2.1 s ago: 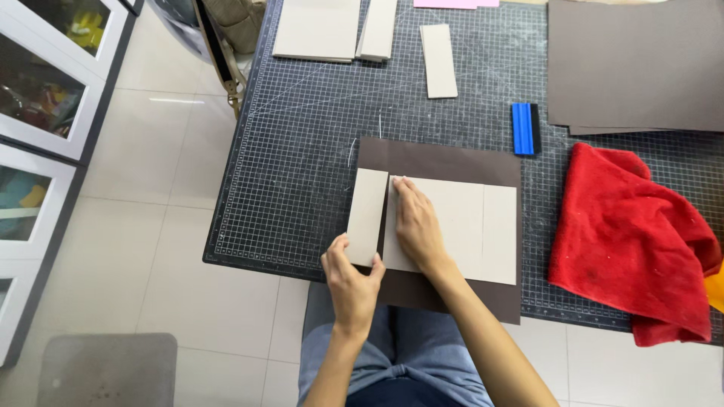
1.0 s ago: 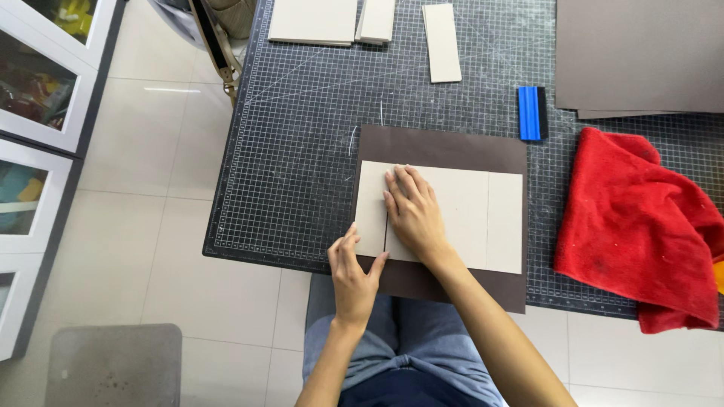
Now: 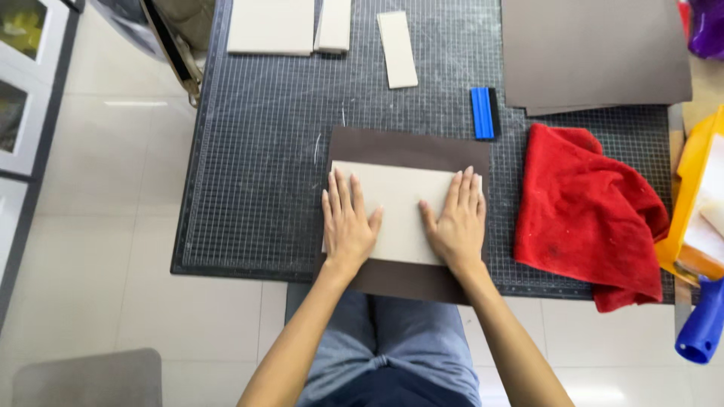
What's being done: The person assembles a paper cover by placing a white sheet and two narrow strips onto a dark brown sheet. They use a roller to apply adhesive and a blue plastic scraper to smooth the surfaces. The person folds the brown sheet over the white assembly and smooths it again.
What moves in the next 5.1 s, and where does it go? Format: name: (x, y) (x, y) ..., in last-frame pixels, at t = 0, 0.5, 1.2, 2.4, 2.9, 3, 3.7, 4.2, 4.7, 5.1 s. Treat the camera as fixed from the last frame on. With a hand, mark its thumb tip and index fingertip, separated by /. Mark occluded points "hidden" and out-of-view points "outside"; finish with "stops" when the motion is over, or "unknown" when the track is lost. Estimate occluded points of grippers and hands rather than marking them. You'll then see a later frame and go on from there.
dark brown cover sheet: (404, 215) (404, 215) (412, 225) (421, 188) (416, 188) (419, 189) (414, 183) stops
blue plastic scraper: (484, 113) (484, 113) (484, 113) (484, 92) (406, 112) (337, 125) (425, 122) (361, 196) (421, 224) (436, 226)
left hand: (380, 209)/(351, 175) (403, 210)/(371, 167) (371, 297)/(372, 283) (390, 239)/(358, 178) (365, 197)/(338, 154) (363, 196)/(335, 148) (340, 181)/(332, 149) (353, 178)/(356, 152) (375, 191)/(350, 153) (375, 189)/(352, 152)
right hand: (422, 204)/(457, 175) (411, 209)/(444, 180) (414, 301)/(414, 273) (483, 106)/(507, 84) (400, 134)/(410, 104) (365, 133)/(366, 105) (408, 141)/(424, 113) (393, 199)/(400, 181) (425, 228)/(441, 201) (435, 237)/(448, 211)

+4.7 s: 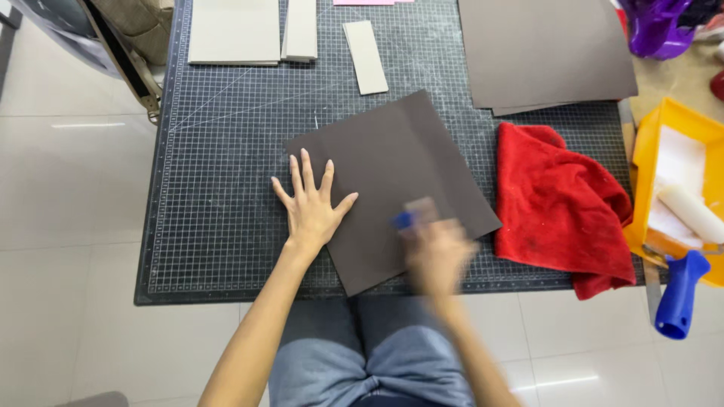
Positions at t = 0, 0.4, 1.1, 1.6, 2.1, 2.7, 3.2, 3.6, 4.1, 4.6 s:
dark brown cover sheet: (390, 190) (392, 186) (389, 188) (391, 182) (387, 194) (352, 207) (350, 204) (349, 204) (349, 201) (354, 210)
blue plastic scraper: (406, 220) (420, 222) (398, 88) (436, 172) (467, 212) (391, 186) (404, 167) (433, 224) (439, 236) (389, 209)
left hand: (356, 195)/(328, 158) (356, 193)/(329, 157) (360, 192)/(333, 155) (360, 189)/(333, 152) (376, 160)/(357, 121) (336, 181)/(301, 150) (344, 179)/(302, 152) stops
right hand: (409, 226)/(422, 197) (419, 234)/(429, 207) (399, 96)/(397, 71) (440, 176)/(443, 147) (457, 218)/(479, 192) (398, 188)/(396, 159) (406, 176)/(408, 148) (431, 231)/(429, 200) (438, 242)/(439, 216) (400, 216)/(385, 195)

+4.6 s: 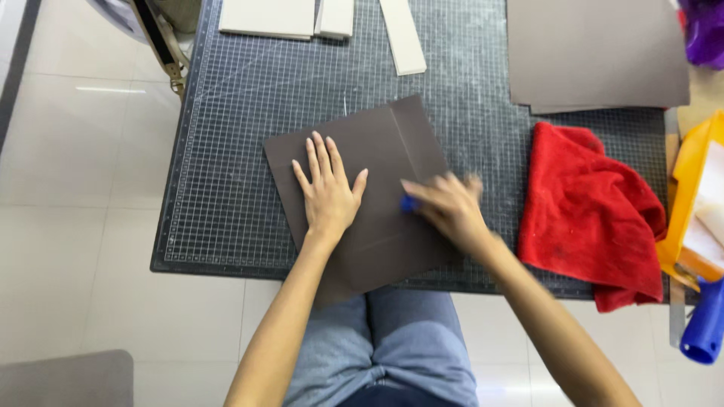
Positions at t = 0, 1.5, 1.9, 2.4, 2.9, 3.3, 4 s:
dark brown cover sheet: (373, 201) (373, 191) (373, 198) (378, 202) (376, 204) (374, 200) (386, 192)
blue plastic scraper: (411, 203) (321, 193) (369, 98) (298, 139) (340, 261) (366, 273) (456, 217)
left hand: (364, 169)/(324, 136) (258, 167)/(263, 142) (260, 170)/(263, 145) (250, 174)/(257, 144) (270, 170)/(265, 147) (360, 211)/(364, 169) (411, 245)/(357, 203)
right hand: (422, 213)/(409, 189) (335, 194)/(314, 168) (361, 123)/(369, 102) (325, 139)/(326, 110) (368, 258)/(369, 228) (392, 274)/(392, 253) (464, 223)/(477, 193)

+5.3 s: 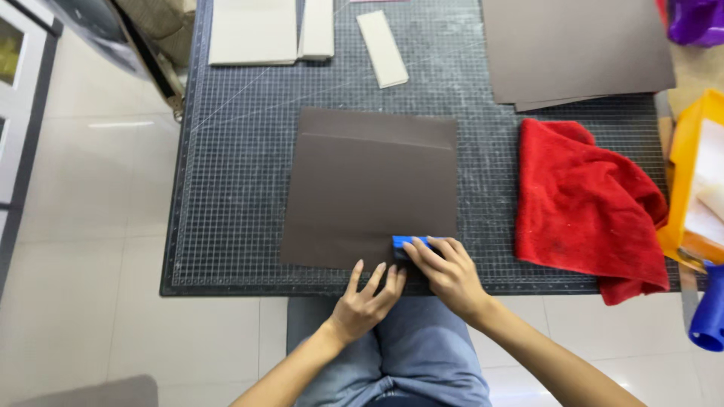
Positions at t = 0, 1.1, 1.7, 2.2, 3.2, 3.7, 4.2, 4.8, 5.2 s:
dark brown cover sheet: (372, 192) (369, 191) (373, 191) (362, 194) (380, 190) (372, 190) (371, 195) (376, 208) (376, 207)
blue plastic scraper: (411, 246) (449, 252) (316, 230) (302, 230) (283, 186) (346, 234) (473, 225) (450, 169) (473, 210)
left hand: (390, 292)/(400, 272) (395, 284)/(400, 270) (398, 288)/(405, 269) (309, 237)/(311, 220) (283, 195)/(271, 165) (346, 258)/(328, 222) (363, 207)/(337, 166) (379, 237)/(342, 188) (360, 260)/(337, 190)
right hand: (424, 270)/(410, 242) (457, 277)/(438, 247) (313, 252)/(306, 237) (317, 250)/(308, 229) (344, 215)/(351, 185) (362, 238)/(347, 216) (465, 237)/(478, 208) (448, 168)/(447, 143) (465, 207)/(479, 180)

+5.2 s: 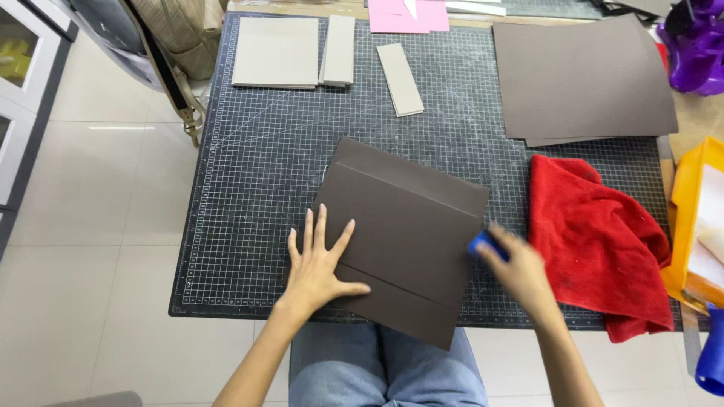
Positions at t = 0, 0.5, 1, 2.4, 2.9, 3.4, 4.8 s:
dark brown cover sheet: (393, 239) (381, 220) (380, 216) (376, 212) (376, 213) (374, 215) (385, 212)
blue plastic scraper: (486, 244) (447, 209) (415, 163) (329, 227) (313, 260) (372, 198) (297, 234)
left hand: (372, 290)/(352, 218) (388, 258)/(338, 218) (359, 320)/(399, 277) (368, 304)/(397, 278) (368, 304)/(400, 275) (361, 311)/(398, 276) (391, 324)/(416, 312)
right hand: (478, 242)/(493, 215) (441, 218)/(447, 189) (427, 172)/(419, 156) (338, 219)/(323, 196) (320, 238)/(302, 218) (389, 198)/(389, 183) (316, 239)/(308, 227)

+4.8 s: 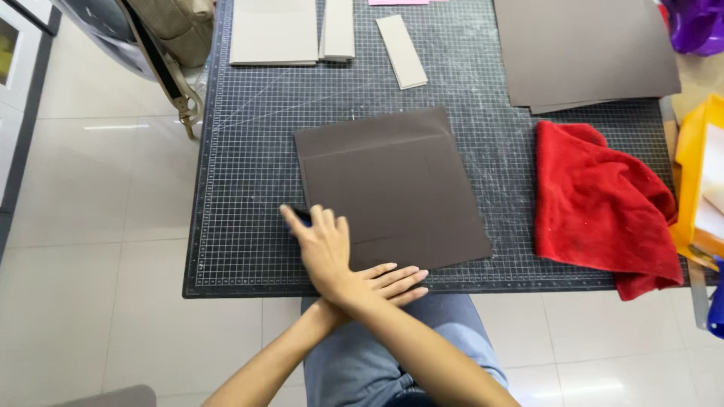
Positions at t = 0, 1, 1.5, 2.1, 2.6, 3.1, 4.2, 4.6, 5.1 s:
dark brown cover sheet: (388, 192) (392, 209) (393, 198) (392, 195) (394, 190) (351, 193) (392, 197) stops
blue plastic scraper: (301, 218) (485, 219) (354, 236) (334, 149) (347, 218) (462, 215) (397, 247) (362, 241) (331, 163)
left hand: (398, 303)/(423, 290) (347, 242)/(324, 216) (323, 202)/(314, 209) (330, 196)/(321, 210) (328, 196)/(322, 210) (334, 252)/(345, 254) (340, 228)/(331, 227) (346, 233)/(334, 226) (346, 235)/(337, 231)
right hand: (320, 222)/(312, 211) (467, 223)/(484, 190) (360, 242)/(348, 224) (338, 155)/(331, 137) (356, 223)/(345, 203) (445, 223)/(458, 188) (394, 253)/(392, 226) (370, 242)/(360, 225) (333, 169)/(327, 150)

